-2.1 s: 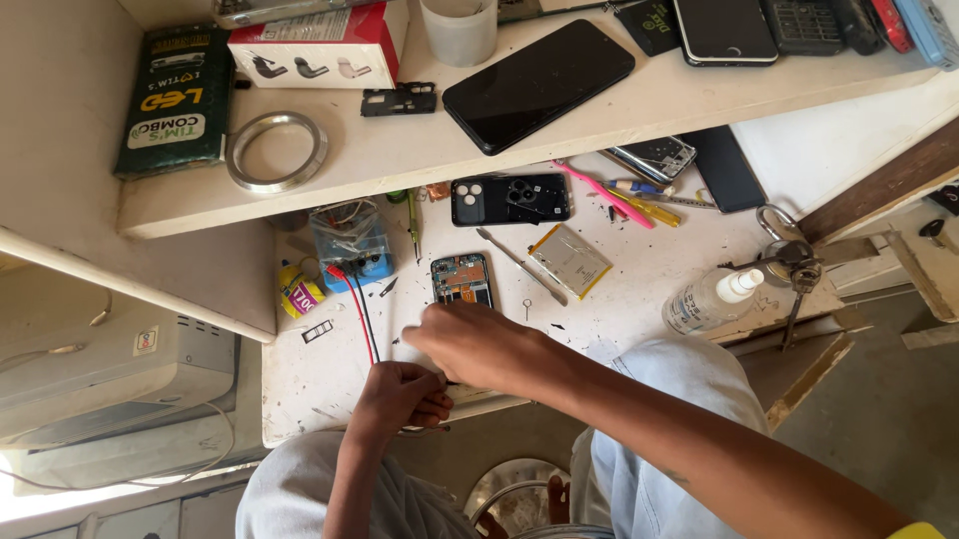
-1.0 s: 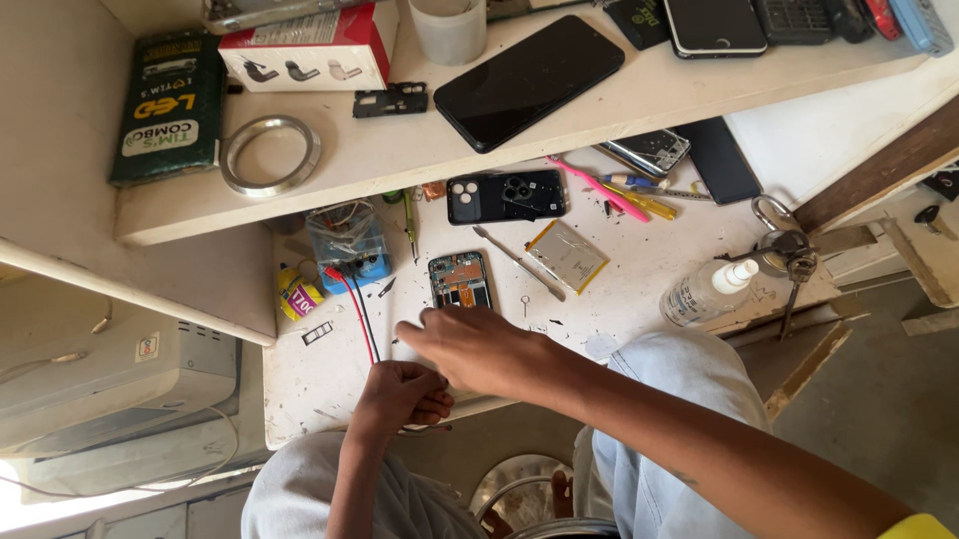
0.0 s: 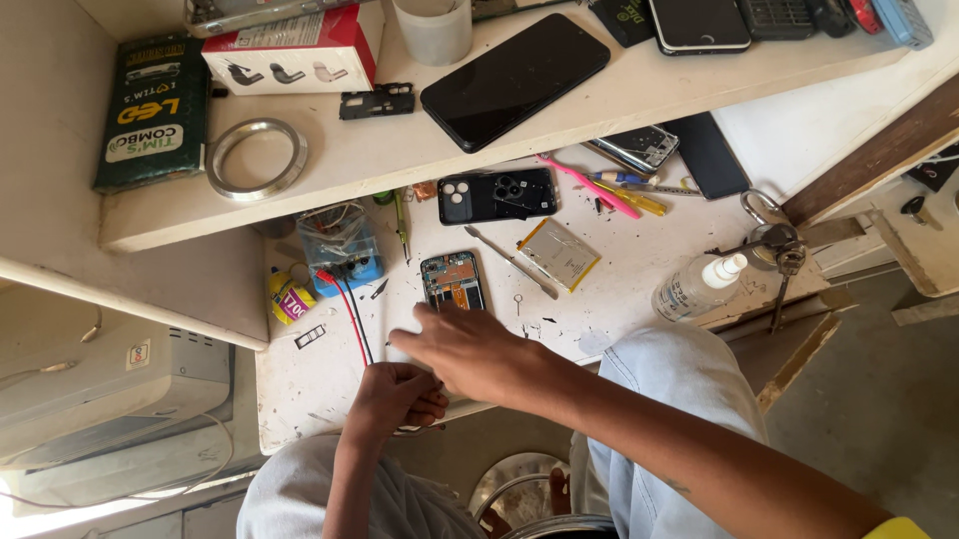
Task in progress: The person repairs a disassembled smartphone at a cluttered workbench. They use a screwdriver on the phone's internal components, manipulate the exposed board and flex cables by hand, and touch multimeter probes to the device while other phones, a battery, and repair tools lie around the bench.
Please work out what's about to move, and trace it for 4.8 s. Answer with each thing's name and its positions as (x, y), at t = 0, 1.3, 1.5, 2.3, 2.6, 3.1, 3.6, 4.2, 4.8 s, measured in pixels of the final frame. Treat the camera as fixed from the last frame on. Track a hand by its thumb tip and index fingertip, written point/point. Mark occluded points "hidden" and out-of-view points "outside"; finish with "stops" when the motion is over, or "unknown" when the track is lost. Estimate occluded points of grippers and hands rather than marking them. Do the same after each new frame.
silver precision screwdriver: hidden hidden (442, 319) (557, 313) (559, 311) (554, 335) (552, 331) (557, 326) (552, 321)
left hand: (432, 375)/(437, 389) (435, 375)/(438, 391) (437, 373)/(438, 389) (470, 385)/(466, 360) (471, 383)/(466, 360) stops
right hand: (431, 363)/(410, 341) (440, 349)/(445, 342) (457, 316)/(465, 313) (563, 312)/(562, 309) (563, 311)/(562, 309) (556, 333)/(555, 333) (558, 328)/(559, 329) (564, 323)/(563, 325) (561, 331)/(569, 322)

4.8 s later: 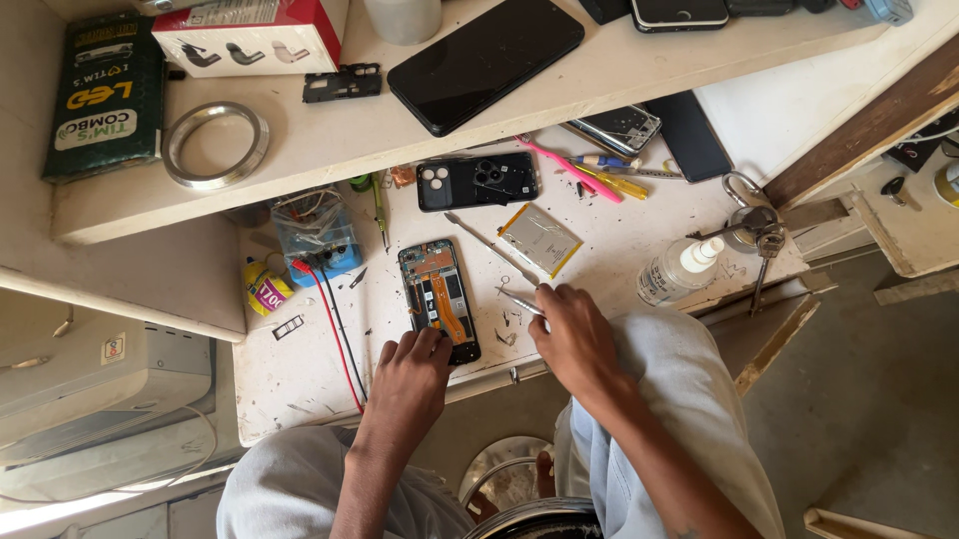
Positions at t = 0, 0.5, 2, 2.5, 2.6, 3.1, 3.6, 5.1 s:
silver precision screwdriver: (529, 307) (530, 304) (530, 304) (530, 304) (530, 304) (530, 304) (530, 304) (452, 340)
left hand: (443, 364)/(444, 349) (446, 370)/(442, 352) (464, 362)/(462, 339) (464, 365)/(465, 340) (465, 364)/(466, 339) (465, 363)/(465, 343) (425, 376)/(427, 349) (445, 378)/(439, 354)
right hand: (539, 316)/(546, 307) (484, 370)/(481, 336) (483, 358)/(478, 336) (484, 360)/(479, 339) (484, 360)/(479, 339) (484, 360)/(479, 339) (481, 360)/(477, 339) (459, 336)/(453, 312)

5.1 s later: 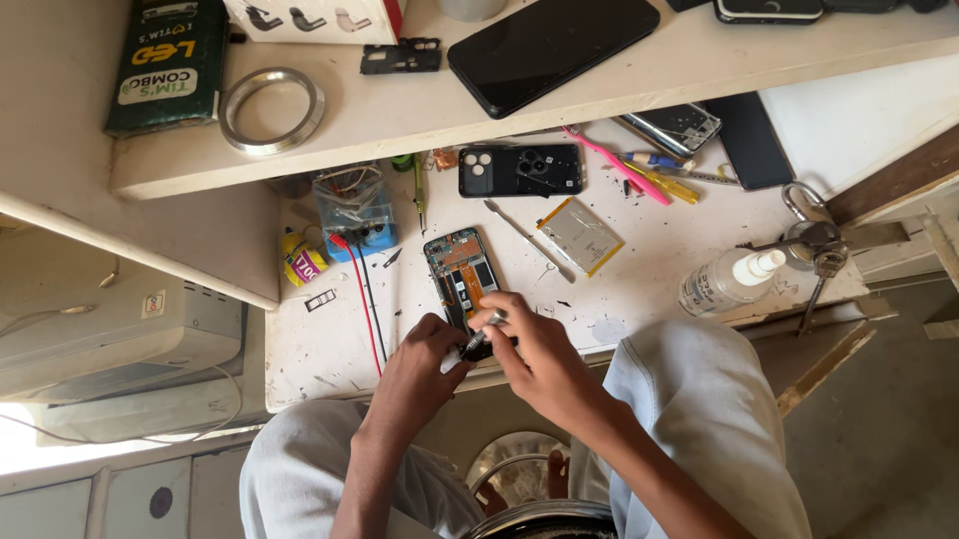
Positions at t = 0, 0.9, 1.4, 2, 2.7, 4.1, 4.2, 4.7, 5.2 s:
silver precision screwdriver: (481, 334) (455, 329) (457, 328) (454, 321) hidden hidden hidden hidden hidden
left hand: (468, 370)/(464, 346) (450, 353)/(454, 342) (449, 351)/(457, 340) (449, 351)/(459, 338) (449, 356)/(451, 341) (443, 359)/(453, 328) (441, 356)/(447, 330) (456, 371)/(449, 348) (460, 369)/(450, 351)
right hand: (489, 330)/(485, 306) (456, 337)/(449, 313) (457, 334)/(450, 309) (460, 338)/(453, 313) (475, 339)/(477, 328) (460, 344)/(460, 333) (458, 346)/(460, 334) (449, 348)/(437, 339) (456, 348)/(443, 334)

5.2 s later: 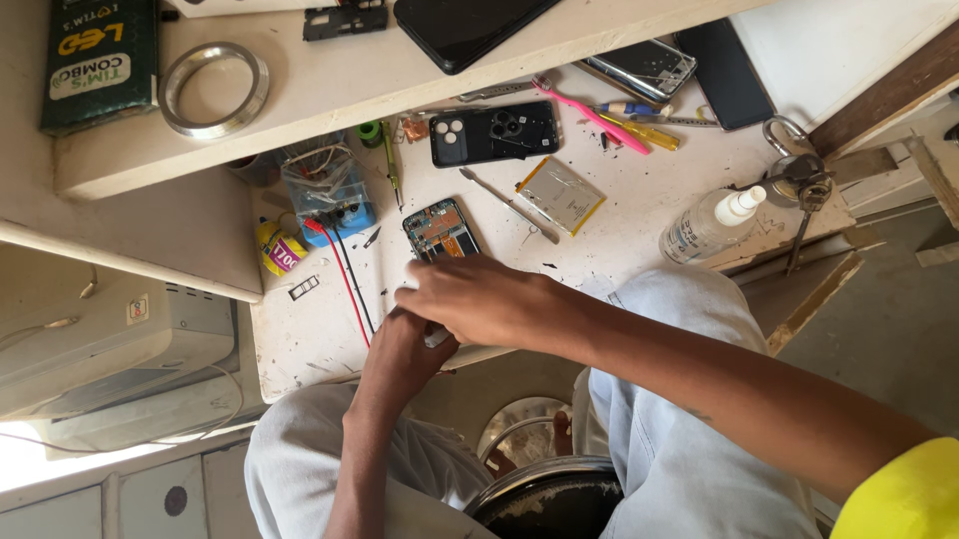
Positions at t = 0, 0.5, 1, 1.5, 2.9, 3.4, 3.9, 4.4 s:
left hand: (453, 337)/(441, 321) (453, 339)/(441, 314) (466, 336)/(450, 323) (461, 334)/(448, 322) (468, 335)/(461, 306) (467, 332)/(461, 303) (465, 331)/(449, 318) (468, 329)/(452, 311)
right hand: (445, 316)/(430, 303) (441, 320)/(422, 294) (444, 314)/(420, 288) (436, 323)/(426, 302) (476, 291)/(484, 285) (476, 294)/(479, 286) (465, 302)/(460, 296) (455, 307)/(448, 296)

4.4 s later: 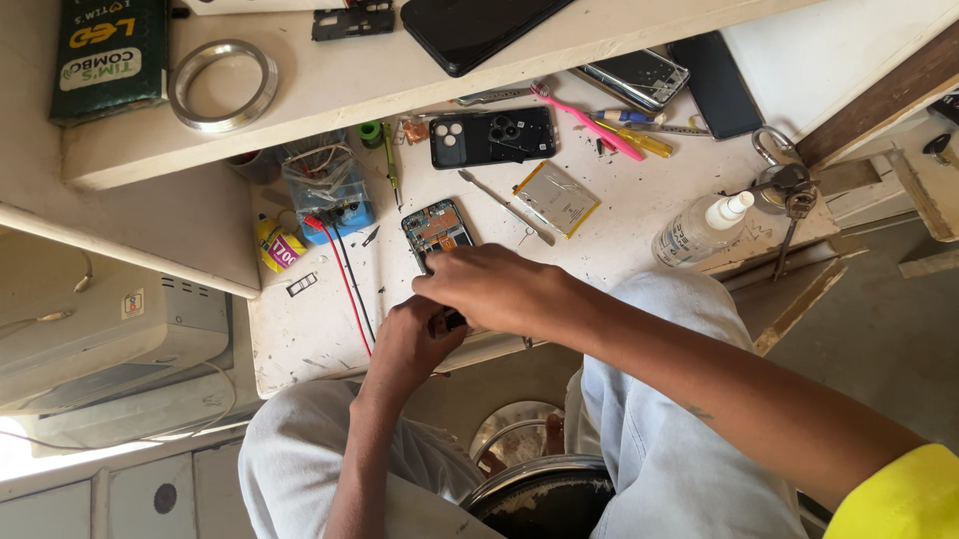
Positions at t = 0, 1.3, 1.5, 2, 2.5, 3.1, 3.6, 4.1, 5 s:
left hand: (465, 326)/(450, 308) (467, 333)/(462, 293) (467, 333)/(463, 295) (466, 333)/(464, 299) (466, 330)/(457, 301) (466, 331)/(463, 299) (472, 330)/(463, 293) (477, 329)/(472, 296) (477, 328)/(474, 292)
right hand: (453, 303)/(446, 292) (490, 291)/(496, 288) (484, 294)/(488, 293) (489, 288)/(470, 283) (461, 298)/(460, 284) (473, 296)/(452, 277) (467, 301)/(453, 272) (472, 291)/(461, 275) (481, 296)/(468, 280)

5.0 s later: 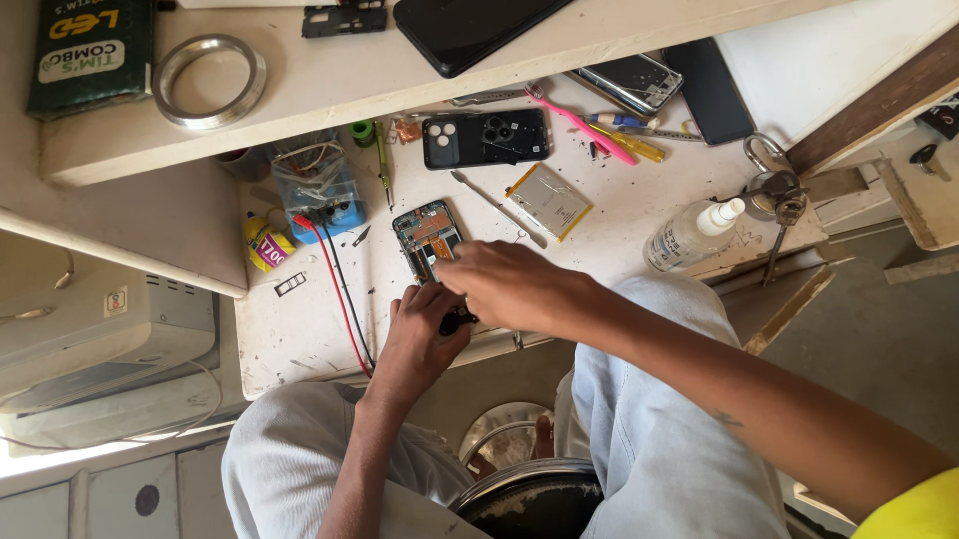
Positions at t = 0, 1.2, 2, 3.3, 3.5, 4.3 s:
right hand: (470, 302)/(458, 287) (504, 293)/(497, 282) (498, 297)/(486, 281) (480, 291)/(493, 290) (484, 280)/(496, 286) (491, 278)/(507, 282)

